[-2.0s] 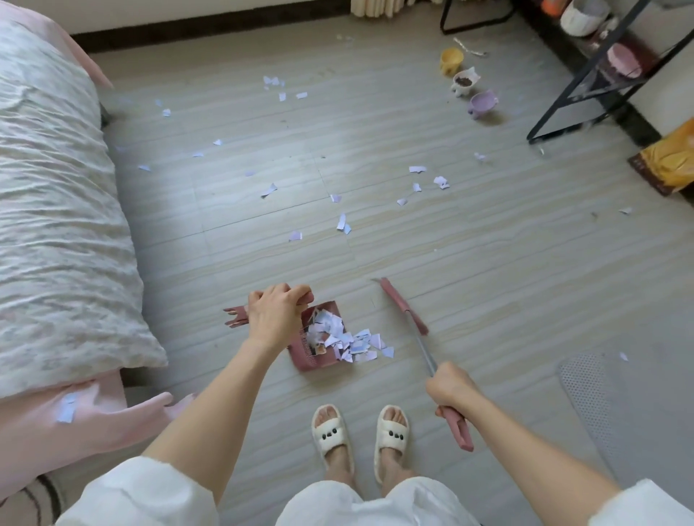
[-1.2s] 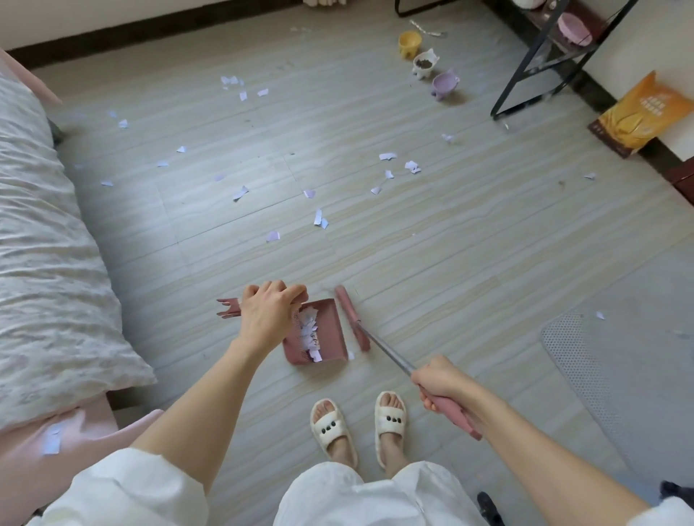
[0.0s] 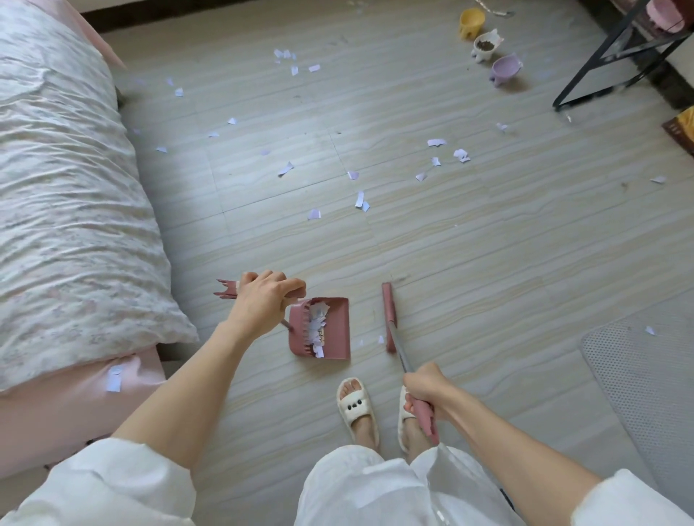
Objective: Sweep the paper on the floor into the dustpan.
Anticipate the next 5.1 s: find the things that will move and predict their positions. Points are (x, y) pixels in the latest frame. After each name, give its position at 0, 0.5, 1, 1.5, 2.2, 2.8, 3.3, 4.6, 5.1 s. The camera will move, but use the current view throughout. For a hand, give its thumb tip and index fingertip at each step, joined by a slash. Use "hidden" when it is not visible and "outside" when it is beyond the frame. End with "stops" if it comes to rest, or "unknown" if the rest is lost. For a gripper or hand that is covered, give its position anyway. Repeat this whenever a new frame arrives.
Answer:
pink broom with metal handle: (400, 350) (384, 339) (388, 314) (365, 324) (320, 329) (244, 301) (282, 350) (692, 333) outside
pink long-handled dustpan: (318, 328) (320, 327) (298, 321) (294, 321) (238, 370) (196, 382) (203, 376) (647, 266) outside
pile of white paper scraps: (317, 328) (319, 328) (293, 324) (289, 324) (233, 375) (194, 386) (201, 383) (646, 268) outside
left hand: (290, 290)/(299, 292) (287, 298)/(293, 298) (267, 292)/(272, 290) (252, 295)/(260, 290) (179, 361)/(188, 351) (135, 383)/(135, 377) (140, 375)/(138, 367) (643, 220)/(628, 222) outside
right hand: (413, 386)/(407, 388) (412, 369)/(410, 378) (405, 340)/(403, 342) (399, 350)/(399, 358) (346, 347)/(350, 351) (273, 309)/(274, 312) (327, 354)/(331, 361) outside/(688, 379) outside

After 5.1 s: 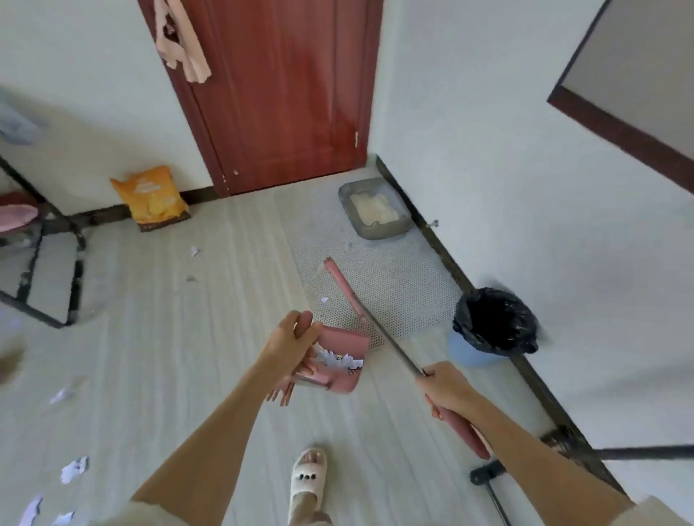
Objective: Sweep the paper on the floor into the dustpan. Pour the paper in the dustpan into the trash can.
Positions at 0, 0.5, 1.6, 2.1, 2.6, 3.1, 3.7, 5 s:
pink broom with metal handle: (395, 347) (477, 313) (599, 472) (591, 475) (586, 492) (587, 491) (587, 420) (440, 204)
pink long-handled dustpan: (333, 358) (401, 288) (544, 274) (562, 305) (565, 322) (563, 324) (525, 271) (365, 191)
pile of white paper scraps: (337, 359) (401, 288) (541, 296) (545, 314) hidden hidden hidden hidden
left hand: (318, 324)/(310, 330) (415, 232)/(395, 252) (548, 370)/(541, 361) (515, 396)/(513, 391) (500, 389)/(503, 385) (491, 388)/(478, 372) (491, 345)/(468, 331) (378, 175)/(365, 184)
right hand: (423, 382)/(426, 390) (488, 380)/(483, 386) outside outside outside outside (577, 482)/(571, 493) (447, 223)/(446, 222)

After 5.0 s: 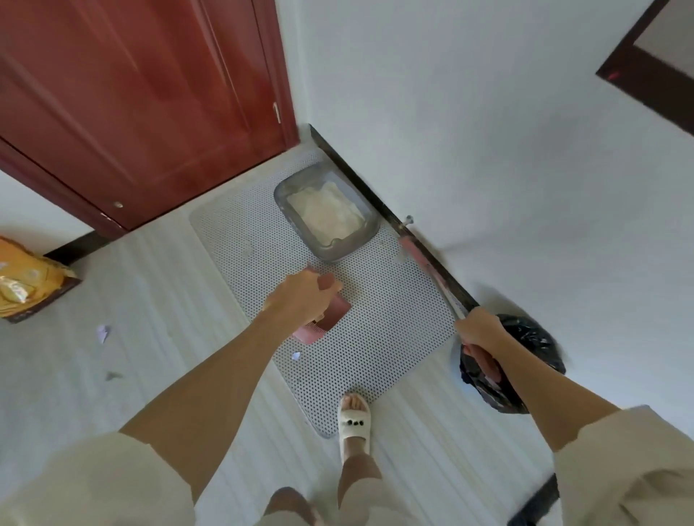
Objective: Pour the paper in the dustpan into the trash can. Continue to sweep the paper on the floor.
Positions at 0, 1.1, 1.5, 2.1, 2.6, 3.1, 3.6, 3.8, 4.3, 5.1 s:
pink broom with metal handle: (446, 293) (417, 259) (415, 277) (392, 291) (376, 289) (340, 335) (293, 388) (299, 381) (318, 409) (309, 386)
pink long-handled dustpan: (322, 316) (323, 280) (326, 288) (317, 284) (273, 274) (195, 326) (191, 359) (192, 365) (163, 405) (66, 405)
left hand: (338, 280)/(319, 296) (333, 241)/(314, 254) (338, 248)/(319, 263) (315, 250)/(297, 265) (256, 246)/(239, 268) (202, 288)/(192, 307) (192, 336)/(178, 353) (190, 337)/(179, 355) (144, 372)/(141, 399) (86, 396)/(84, 421)
right hand: (464, 325)/(466, 333) (431, 282)/(431, 282) (450, 307)/(457, 312) (429, 313)/(431, 319) (388, 313)/(394, 311) (359, 373)/(364, 377) (318, 426)/(320, 435) (329, 420)/(329, 432) (328, 448)/(335, 449) (323, 425)/(330, 427)

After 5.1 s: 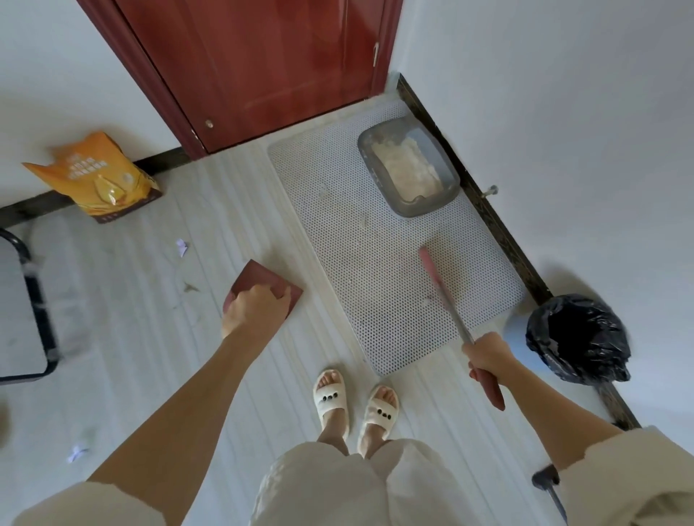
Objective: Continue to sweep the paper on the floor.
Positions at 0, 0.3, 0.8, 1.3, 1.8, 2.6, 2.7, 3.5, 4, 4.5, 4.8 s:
pink broom with metal handle: (454, 317) (430, 315) (422, 317) (437, 301) (398, 293) (534, 185) (537, 182) (428, 179) (351, 148) (338, 115) (309, 112)
pink long-handled dustpan: (264, 290) (291, 289) (309, 280) (283, 265) (282, 252) (376, 161) (377, 158) (316, 175) (235, 136) (212, 123) (214, 121)
left hand: (282, 285)/(274, 307) (310, 279)/(299, 297) (311, 264)/(301, 283) (304, 253)/(291, 277) (313, 239)/(298, 262) (384, 147)/(369, 167) (381, 143)/(365, 161) (309, 134)/(302, 161) (227, 111)/(223, 137) (206, 101)/(207, 124) (206, 105)/(205, 127)
right hand: (471, 350)/(472, 354) (464, 352)/(467, 354) (442, 348)/(445, 353) (456, 337)/(459, 341) (432, 328)/(432, 333) (553, 204)/(548, 210) (557, 198)/(554, 202) (432, 197)/(432, 197) (346, 160)/(349, 165) (357, 126)/(359, 129) (323, 128)/(326, 129)

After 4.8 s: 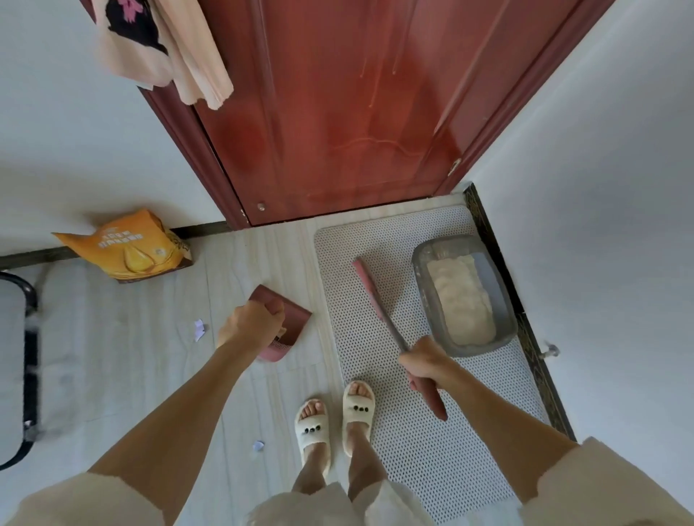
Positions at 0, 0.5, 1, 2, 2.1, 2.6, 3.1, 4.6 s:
pink broom with metal handle: (394, 330) (392, 297) (360, 292) (375, 284) (388, 280) (365, 335) (418, 376) (303, 498)
pink long-handled dustpan: (279, 322) (270, 319) (269, 315) (267, 305) (267, 306) (267, 322) (258, 341) outside
left hand: (274, 301)/(267, 327) (253, 291)/(250, 321) (259, 297)/(255, 319) (275, 290)/(271, 319) (276, 291)/(274, 321) (260, 306)/(259, 320) (251, 332)/(244, 356) outside
right hand: (408, 360)/(412, 363) (417, 325)/(419, 335) (385, 314)/(386, 322) (419, 314)/(420, 319) (424, 312)/(423, 318) (395, 368)/(397, 378) (428, 413)/(433, 420) outside

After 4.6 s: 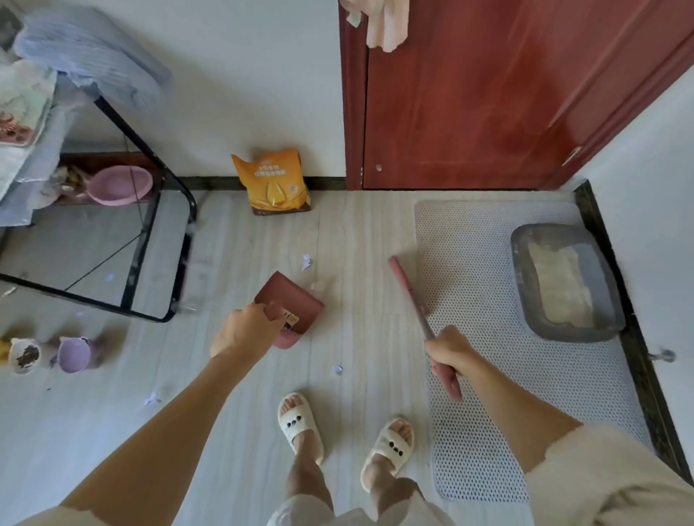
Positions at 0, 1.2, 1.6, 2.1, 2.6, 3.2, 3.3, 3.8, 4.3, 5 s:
pink broom with metal handle: (424, 323) (295, 192) (282, 217) (207, 206) (156, 170) (168, 196) (177, 194) (152, 171) (183, 190) (172, 161)
pink long-handled dustpan: (288, 310) (173, 239) (162, 225) (126, 230) (95, 238) (97, 232) (97, 231) (99, 235) stops
left hand: (272, 303)/(266, 332) (155, 219)/(145, 236) (134, 217)/(122, 230) (95, 221)/(78, 236) (71, 231)/(61, 242) (72, 224)/(66, 235) (71, 227)/(64, 239) (72, 226)/(65, 241) (75, 224)/(66, 238) (73, 219)/(69, 234)
right hand: (433, 346)/(432, 354) (305, 207)/(305, 214) (291, 241)/(299, 244) (227, 222)/(227, 225) (181, 177)/(178, 181) (190, 205)/(193, 203) (194, 198)/(204, 200) (178, 180)/(176, 183) (203, 198)/(210, 197) (196, 169)/(205, 172)

